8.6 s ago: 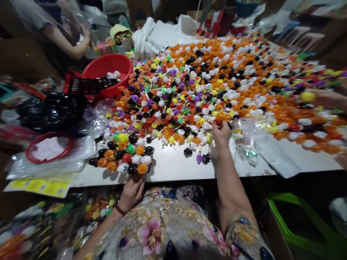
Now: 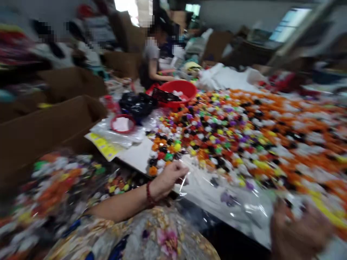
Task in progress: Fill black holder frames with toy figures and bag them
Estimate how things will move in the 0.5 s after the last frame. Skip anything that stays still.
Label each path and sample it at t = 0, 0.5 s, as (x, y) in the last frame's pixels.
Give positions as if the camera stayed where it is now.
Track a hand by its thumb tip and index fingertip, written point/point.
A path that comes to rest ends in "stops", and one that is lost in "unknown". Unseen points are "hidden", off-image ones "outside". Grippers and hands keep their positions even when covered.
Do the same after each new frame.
clear plastic bag: (228, 196) (197, 213)
left hand: (194, 169)/(185, 173) (211, 203)/(195, 199)
right hand: (255, 183)/(265, 176) (199, 208)/(204, 215)

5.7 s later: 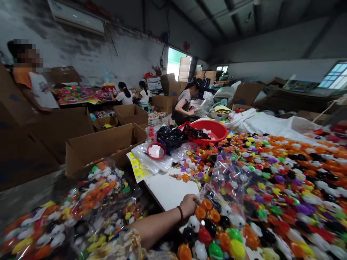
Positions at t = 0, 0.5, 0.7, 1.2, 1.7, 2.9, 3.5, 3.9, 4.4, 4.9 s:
black holder frame filled with toy figures: hidden (211, 247) (204, 246) (207, 245) (208, 241) (217, 240) (224, 233) (232, 226) (227, 214) (206, 202)
clear plastic bag: hidden (220, 204) (217, 197) (220, 192) (223, 194) (223, 211) (224, 230) (233, 222) (226, 207) (206, 197)

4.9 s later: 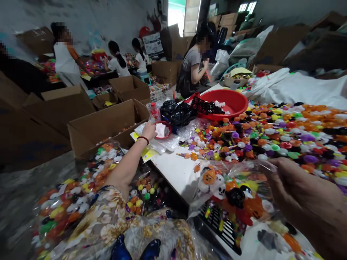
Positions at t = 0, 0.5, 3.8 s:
black holder frame filled with toy figures: (228, 206) (231, 205) (78, 178)
clear plastic bag: (228, 199) (231, 199) (78, 178)
small white paper label: (158, 130) (160, 129) (42, 204)
left hand: (156, 134)/(156, 130) (157, 126)/(157, 128) (25, 207)/(49, 205)
right hand: (263, 167)/(269, 181) (258, 164)/(270, 184) (162, 203)/(160, 202)

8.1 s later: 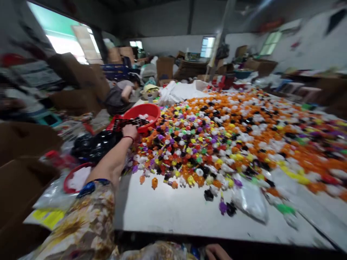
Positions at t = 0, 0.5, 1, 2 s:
empty black holder frame: (130, 123) (141, 161) (154, 208) (167, 200)

